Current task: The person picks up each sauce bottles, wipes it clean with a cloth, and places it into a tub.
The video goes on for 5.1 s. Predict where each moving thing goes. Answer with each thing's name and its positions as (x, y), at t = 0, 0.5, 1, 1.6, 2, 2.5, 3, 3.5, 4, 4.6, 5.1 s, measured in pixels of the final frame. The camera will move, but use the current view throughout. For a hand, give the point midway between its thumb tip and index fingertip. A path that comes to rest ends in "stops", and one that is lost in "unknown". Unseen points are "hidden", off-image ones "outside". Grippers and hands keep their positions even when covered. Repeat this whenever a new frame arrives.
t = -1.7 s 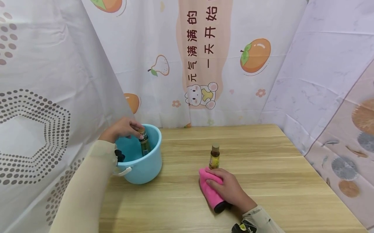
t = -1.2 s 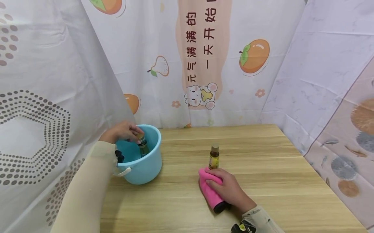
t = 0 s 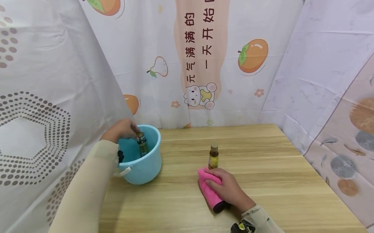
yellow-labeled sauce bottle: (214, 159) (214, 159) (214, 159) (214, 159) (214, 159) (210, 160) (204, 165) (198, 169) (197, 169) (196, 171) (196, 172)
pink cloth with black edge: (210, 191) (214, 188) (219, 181) (225, 175) (228, 172) (227, 171) (224, 173) (218, 177) (213, 172) (212, 177) (211, 179)
left hand: (137, 137) (142, 127) (172, 129) (209, 144) (216, 145) (213, 147) (206, 151) (202, 156) (200, 156) stops
right hand: (204, 178) (208, 174) (217, 168) (228, 163) (233, 160) (232, 160) (227, 162) (219, 163) (212, 160) (211, 165) (209, 166)

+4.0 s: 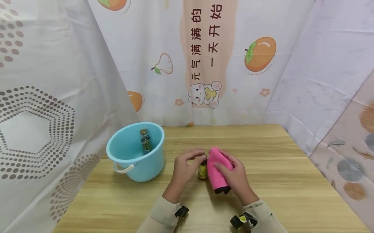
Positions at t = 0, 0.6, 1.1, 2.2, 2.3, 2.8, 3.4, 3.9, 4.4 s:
pink cloth with black edge: (217, 172) (216, 176) (215, 178) (215, 183) (215, 184) (216, 184) (216, 178) (216, 180) (215, 182)
right hand: (216, 159) (215, 164) (214, 165) (212, 172) (212, 172) (212, 172) (214, 165) (212, 166) (211, 170)

